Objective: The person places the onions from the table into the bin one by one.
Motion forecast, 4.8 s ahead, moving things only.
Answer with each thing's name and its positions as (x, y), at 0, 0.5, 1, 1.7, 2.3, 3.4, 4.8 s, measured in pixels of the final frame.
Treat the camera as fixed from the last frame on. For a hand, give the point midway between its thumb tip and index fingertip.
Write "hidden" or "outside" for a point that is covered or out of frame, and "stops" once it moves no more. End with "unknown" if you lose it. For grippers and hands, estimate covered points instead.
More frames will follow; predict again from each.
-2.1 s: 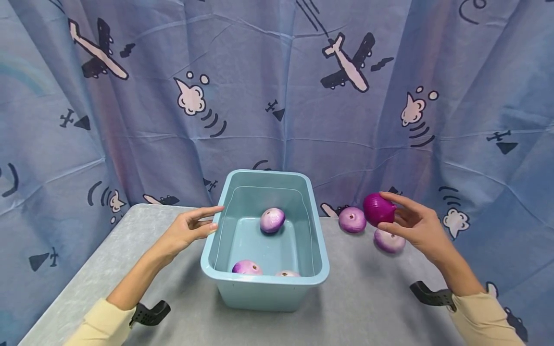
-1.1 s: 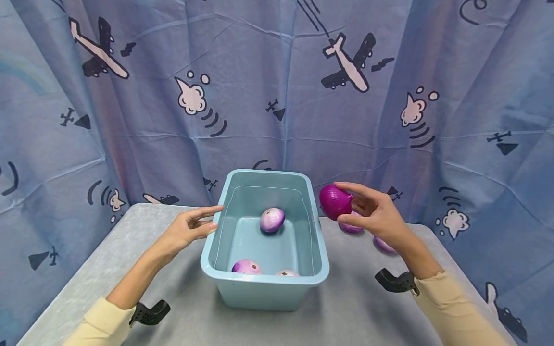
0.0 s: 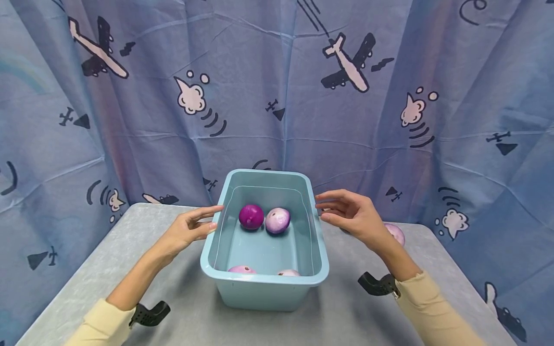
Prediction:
right hand: (330, 209) (352, 216) (373, 223) (401, 228) (407, 229) (396, 230) (398, 221)

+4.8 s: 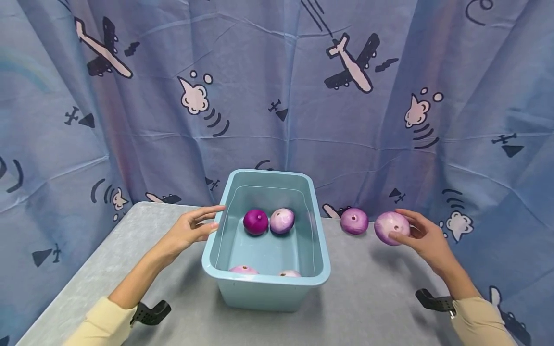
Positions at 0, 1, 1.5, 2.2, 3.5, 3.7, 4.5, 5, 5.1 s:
purple and white onion: (392, 228) (367, 218) (352, 212) (317, 205) (252, 256) stops
right hand: (401, 223) (376, 212) (362, 206) (328, 200) (359, 215) (363, 217) (376, 221) (372, 218) (371, 218)

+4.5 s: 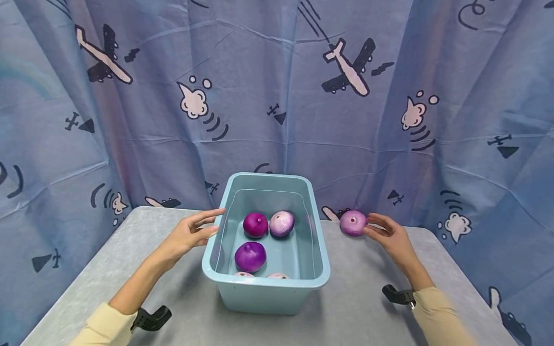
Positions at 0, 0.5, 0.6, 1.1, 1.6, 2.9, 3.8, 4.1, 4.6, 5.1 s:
light purple onion: (353, 223) (353, 223) (353, 223) (354, 223) (354, 222) (356, 224) (352, 235) (351, 235) (351, 228) (349, 219)
right hand: (375, 222) (370, 220) (370, 220) (364, 218) (365, 219) (368, 219) (362, 230) (361, 230) (361, 224) (359, 215)

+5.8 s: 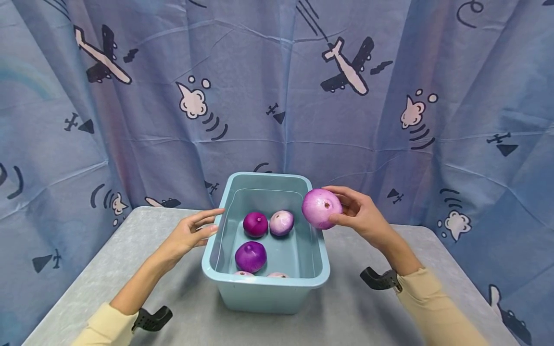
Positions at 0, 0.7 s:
light purple onion: (322, 209) (296, 214)
right hand: (333, 205) (313, 204)

